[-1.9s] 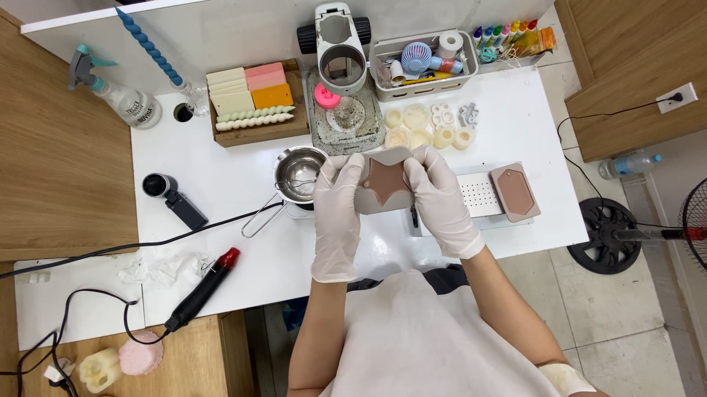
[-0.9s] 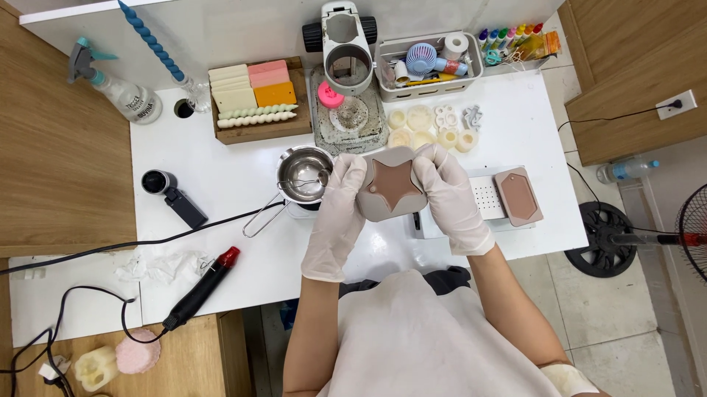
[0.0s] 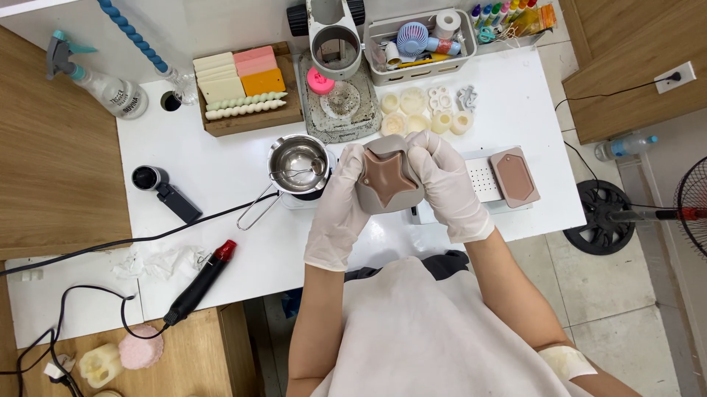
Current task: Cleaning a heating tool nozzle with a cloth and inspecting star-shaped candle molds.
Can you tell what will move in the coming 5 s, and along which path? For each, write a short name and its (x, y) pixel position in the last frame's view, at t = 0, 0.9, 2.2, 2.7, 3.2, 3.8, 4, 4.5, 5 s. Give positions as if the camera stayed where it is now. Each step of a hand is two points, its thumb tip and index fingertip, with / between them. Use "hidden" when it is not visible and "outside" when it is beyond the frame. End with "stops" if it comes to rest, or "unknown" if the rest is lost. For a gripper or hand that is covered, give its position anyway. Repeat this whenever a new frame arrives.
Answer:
gray silicone star mold: (388, 174) (401, 166) (390, 164) (390, 165) (389, 166) (408, 165) (407, 167) (413, 172) (431, 161)
brown wax star: (387, 176) (402, 164) (391, 166) (391, 169) (387, 167) (406, 171) (412, 167) (419, 181) (422, 178)
left hand: (354, 152)/(367, 143) (358, 149)/(368, 145) (349, 154)/(354, 147) (348, 156)/(365, 143) (351, 150)/(373, 139) (366, 160)/(382, 146) (366, 158)/(370, 149) (379, 166)/(378, 181) (393, 148)/(424, 131)
right hand: (412, 150)/(411, 162) (433, 129)/(419, 125) (425, 137)/(414, 143) (427, 137)/(406, 128) (427, 141)/(412, 144) (435, 137)/(423, 136) (438, 139)/(422, 131) (442, 146)/(429, 140) (444, 153)/(456, 164)

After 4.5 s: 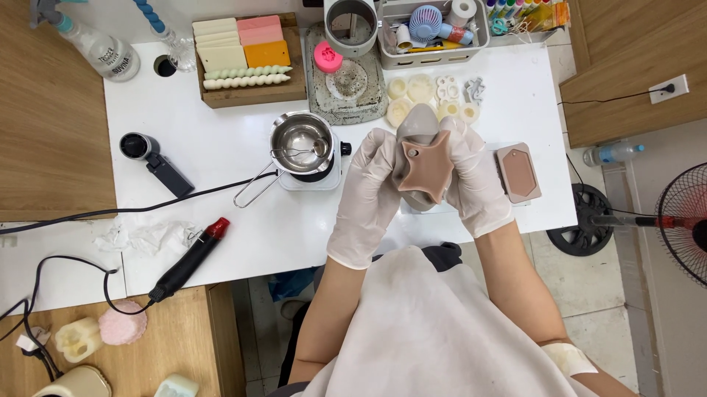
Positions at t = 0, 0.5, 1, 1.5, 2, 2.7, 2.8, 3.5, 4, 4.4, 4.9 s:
gray silicone star mold: (421, 157) (445, 146) (413, 135) (415, 130) (422, 134) (432, 139) (441, 137) (461, 131) (463, 127) (456, 134) (456, 153)
brown wax star: (426, 167) (429, 164) (411, 140) (408, 135) (404, 145) (409, 158) (414, 151) (429, 147) (463, 135) (450, 145) (451, 170)
left hand: (387, 148)/(384, 164) (404, 130)/(437, 115) (384, 126)/(381, 111) (383, 123)/(375, 99) (390, 121)/(406, 104) (407, 135)/(417, 117) (409, 133)/(417, 114) (413, 114)/(434, 109) (422, 114)/(432, 109) (418, 119)/(424, 108) (421, 134)/(443, 124)
right hand: (454, 132)/(439, 125) (464, 137)/(475, 150) (438, 121)/(441, 129) (435, 121)/(436, 129) (433, 130)/(435, 139) (444, 128)/(441, 138) (454, 124)/(452, 132) (482, 119)/(487, 129) (501, 111)/(512, 118) (488, 122)/(496, 98) (486, 138)/(477, 126)

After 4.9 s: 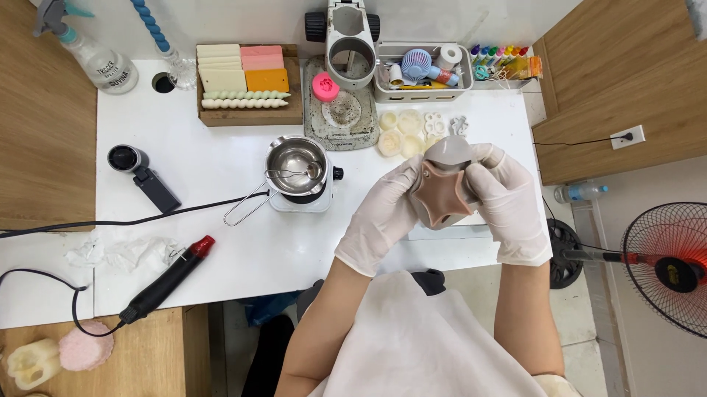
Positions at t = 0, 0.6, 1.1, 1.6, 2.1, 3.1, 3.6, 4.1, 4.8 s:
gray silicone star mold: (444, 181) (440, 177) (437, 174) (423, 172) (417, 155) (447, 191) (517, 180) (475, 153) (481, 132)
brown wax star: (441, 193) (430, 193) (420, 189) (399, 186) (288, 187) stops
left hand: (412, 163)/(432, 154) (404, 164)/(423, 156) (400, 167)/(419, 158) (394, 165)/(403, 159) (361, 146)/(368, 139) (366, 263)/(374, 262) (405, 253)/(405, 252) (403, 270)/(397, 267) (425, 275)/(412, 276)
right hand: (471, 168)/(462, 157) (448, 166)/(445, 155) (433, 166)/(437, 156) (416, 166)/(415, 149) (423, 148)/(427, 134) (473, 191)/(465, 185) (527, 191)/(530, 178) (489, 155)/(484, 148) (494, 135)/(496, 132)

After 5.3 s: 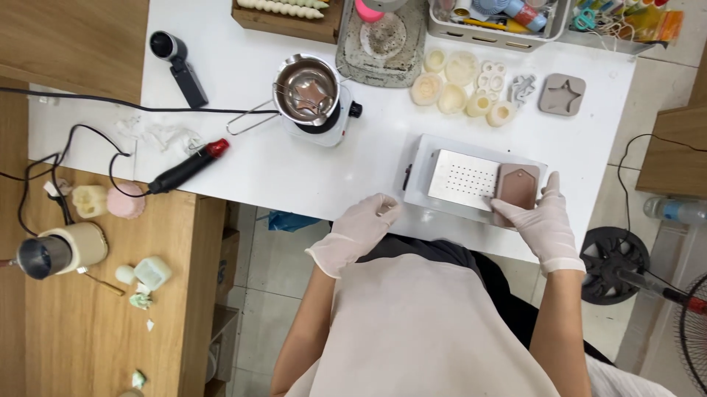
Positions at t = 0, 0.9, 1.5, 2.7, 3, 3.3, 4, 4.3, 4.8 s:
small metal spoon: (313, 88) (313, 88) (313, 88) (299, 81) (303, 85) (287, 65) (290, 72) stops
left hand: (395, 210)/(392, 207) (293, 146)/(289, 122) (288, 103)/(274, 110) (295, 84)/(290, 81) (295, 69)/(293, 74) (289, 62)/(286, 63) (299, 82)/(291, 84) (295, 68)/(287, 53) (282, 81)/(268, 57)
right hand: (489, 204)/(557, 175) (494, 203)/(521, 198) (489, 198)/(535, 185) (500, 194)/(562, 171) (493, 196)/(556, 172) (491, 197)/(549, 174) (488, 195)/(551, 168) (480, 198)/(542, 168) (495, 189)/(557, 172)

